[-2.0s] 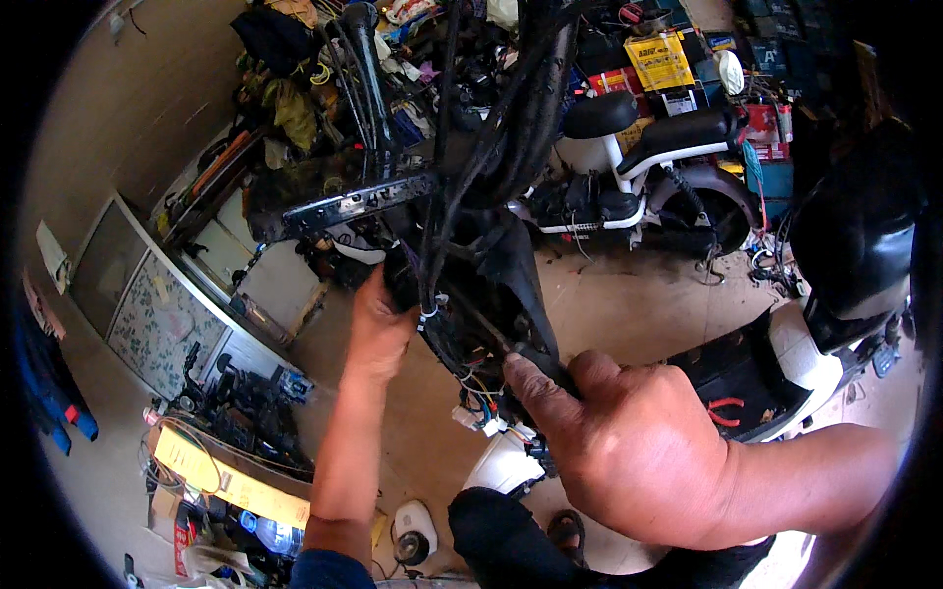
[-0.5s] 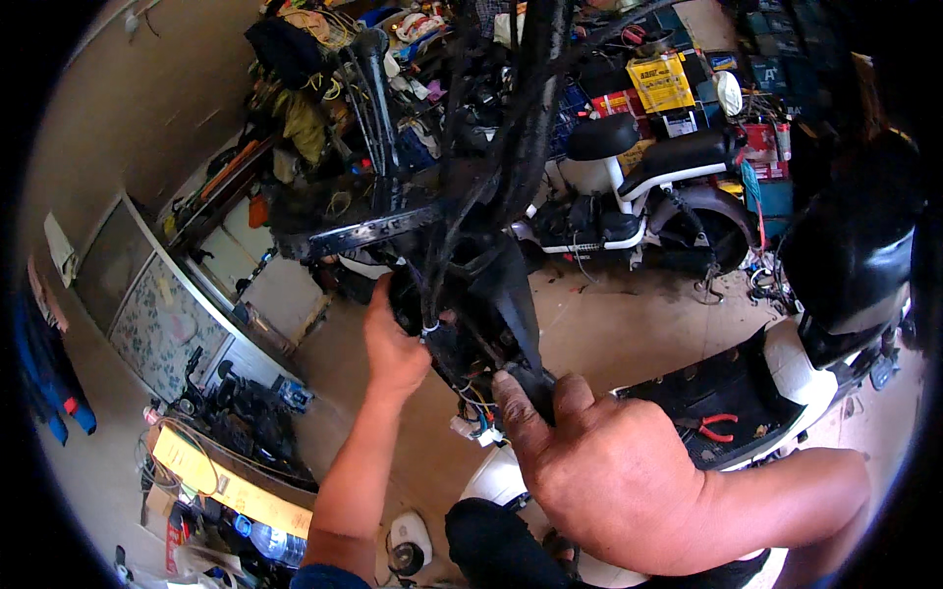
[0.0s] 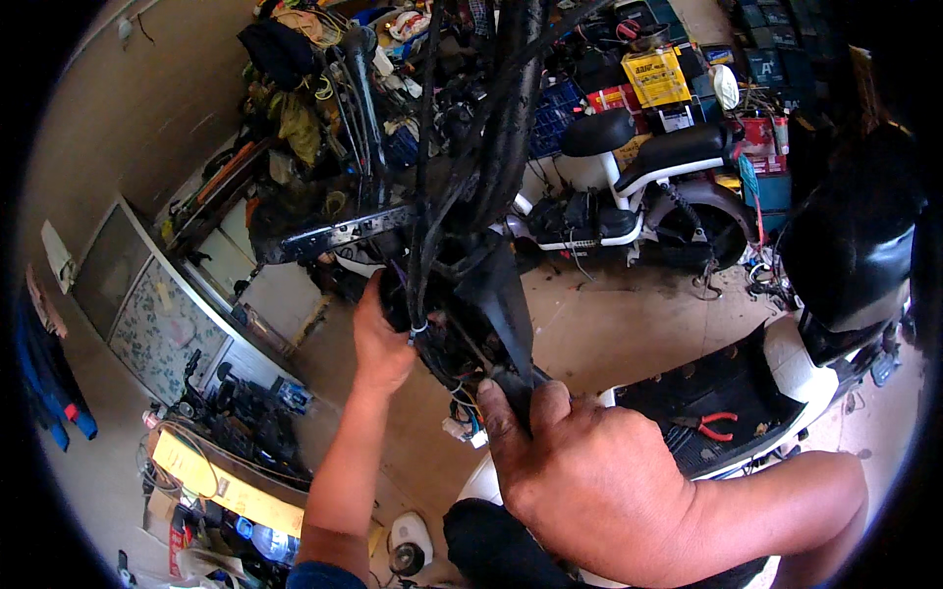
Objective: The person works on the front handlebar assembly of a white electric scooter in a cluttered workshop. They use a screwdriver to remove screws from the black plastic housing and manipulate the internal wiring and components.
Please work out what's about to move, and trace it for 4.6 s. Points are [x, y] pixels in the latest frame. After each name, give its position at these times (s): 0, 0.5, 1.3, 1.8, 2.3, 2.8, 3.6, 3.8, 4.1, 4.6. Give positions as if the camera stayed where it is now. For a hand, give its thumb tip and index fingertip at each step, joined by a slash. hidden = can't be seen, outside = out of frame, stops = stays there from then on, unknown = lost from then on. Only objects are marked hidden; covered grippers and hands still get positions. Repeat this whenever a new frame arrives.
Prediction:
right hand: [538, 450]/[512, 394] [515, 443]/[499, 396] [511, 443]/[499, 404] [521, 462]/[495, 406] [531, 462]/[492, 402] [537, 445]/[498, 388] [509, 438]/[503, 370] [519, 430]/[517, 365] [530, 446]/[503, 364] [551, 442]/[504, 372]

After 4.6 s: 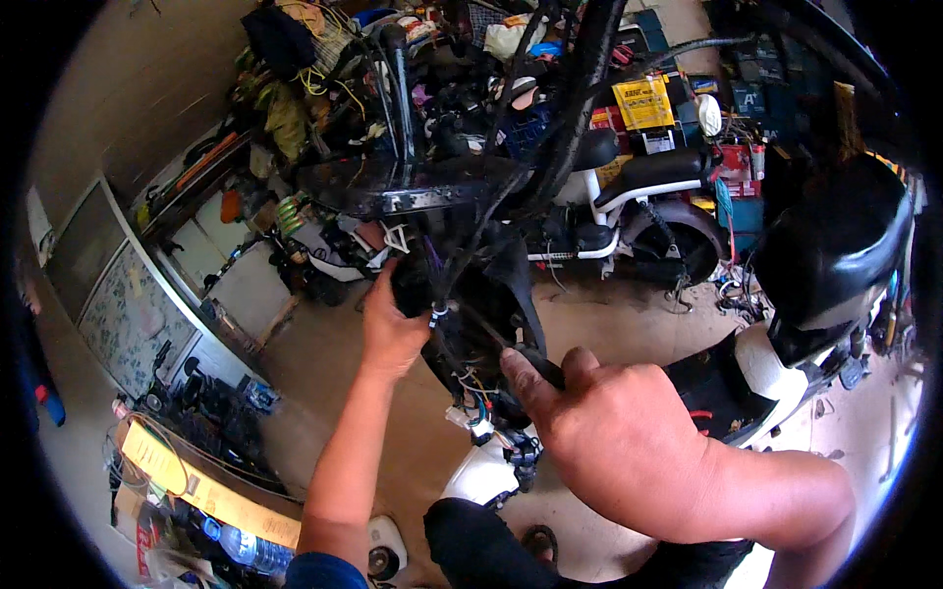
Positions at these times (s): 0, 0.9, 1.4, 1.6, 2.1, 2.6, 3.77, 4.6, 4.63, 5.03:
black-handled screwdriver: [508, 349] [512, 372] [517, 369] [512, 371] [513, 379] [511, 382] [523, 359] [518, 347] [519, 348] [525, 352]
right hand: [565, 416]/[522, 351] [544, 439]/[516, 378] [534, 427]/[530, 366] [538, 431]/[531, 375] [548, 457]/[519, 391] [543, 454]/[512, 392] [544, 414]/[535, 361] [550, 387]/[528, 356] [552, 387]/[530, 355] [561, 406]/[540, 353]

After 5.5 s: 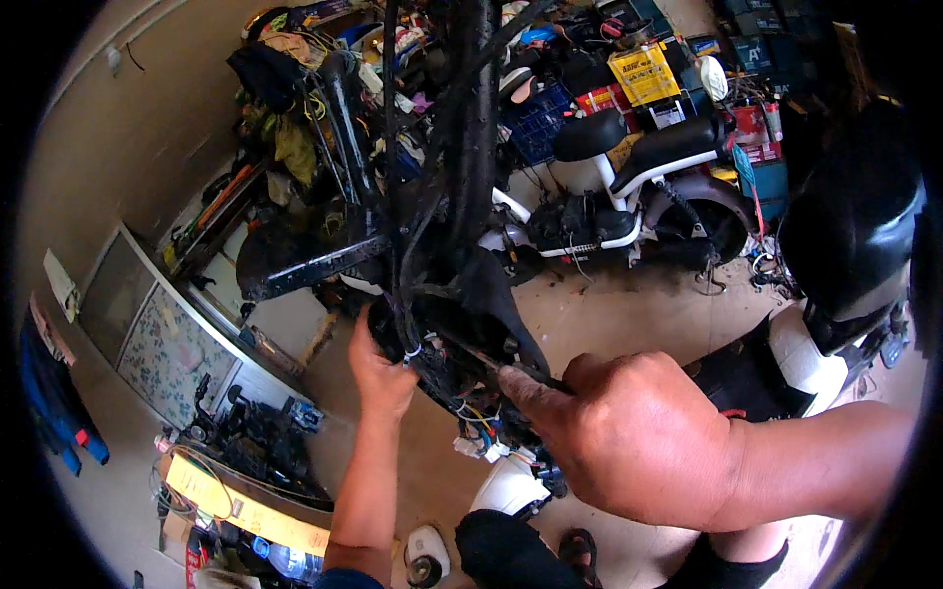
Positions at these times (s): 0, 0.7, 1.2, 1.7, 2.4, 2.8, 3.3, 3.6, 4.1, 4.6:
black-handled screwdriver: [504, 371] [500, 360] [497, 358] [504, 357] [587, 439] [502, 446] [495, 437] [481, 434] [458, 434] [379, 422]
left hand: [437, 338]/[394, 293] [435, 338]/[396, 303] [433, 341]/[386, 300] [432, 340]/[394, 305] [447, 333]/[409, 297] [449, 323]/[411, 298] [457, 316]/[418, 294] [461, 313]/[419, 291] [463, 312]/[424, 288] [450, 313]/[411, 288]
right hand: [568, 434]/[527, 370] [556, 437]/[519, 364] [570, 425]/[521, 360] [558, 423]/[527, 362] [628, 505]/[631, 427] [553, 515]/[532, 454] [533, 499]/[499, 457] [526, 494]/[483, 453] [511, 514]/[467, 448] [429, 499]/[406, 431]

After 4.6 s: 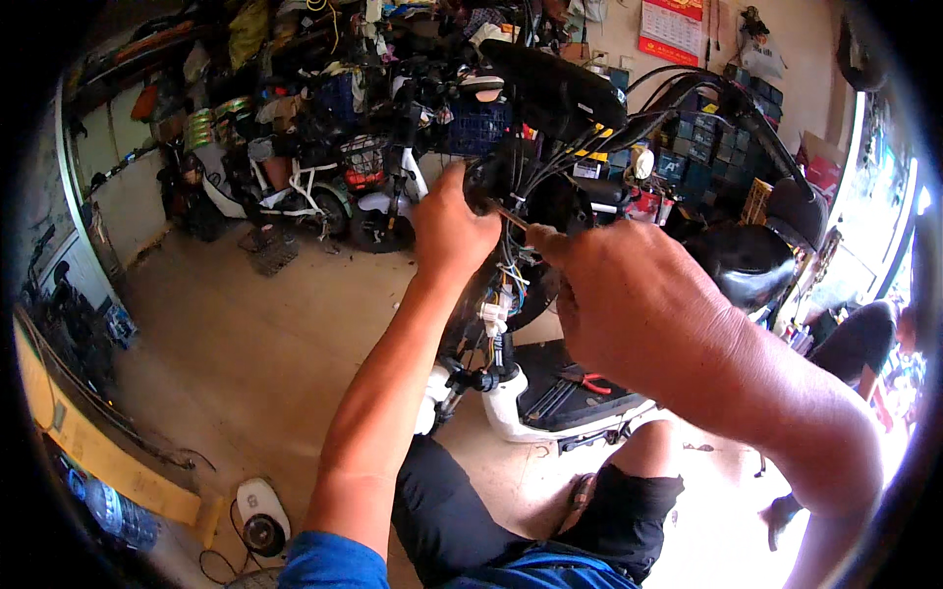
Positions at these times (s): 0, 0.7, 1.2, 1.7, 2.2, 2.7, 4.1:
black-handled screwdriver: [528, 228] [622, 290] [599, 293] [553, 293] [541, 291] [548, 279] [546, 275]
left hand: [494, 200]/[470, 168] [490, 208]/[468, 170] [474, 213]/[457, 167] [438, 212]/[418, 171] [453, 212]/[408, 167] [447, 210]/[422, 166] [429, 211]/[399, 171]
right hand: [582, 290]/[545, 242] [650, 363]/[651, 295] [618, 346]/[623, 307] [572, 351]/[585, 311] [560, 363]/[575, 317] [561, 337]/[571, 294] [557, 318]/[554, 278]

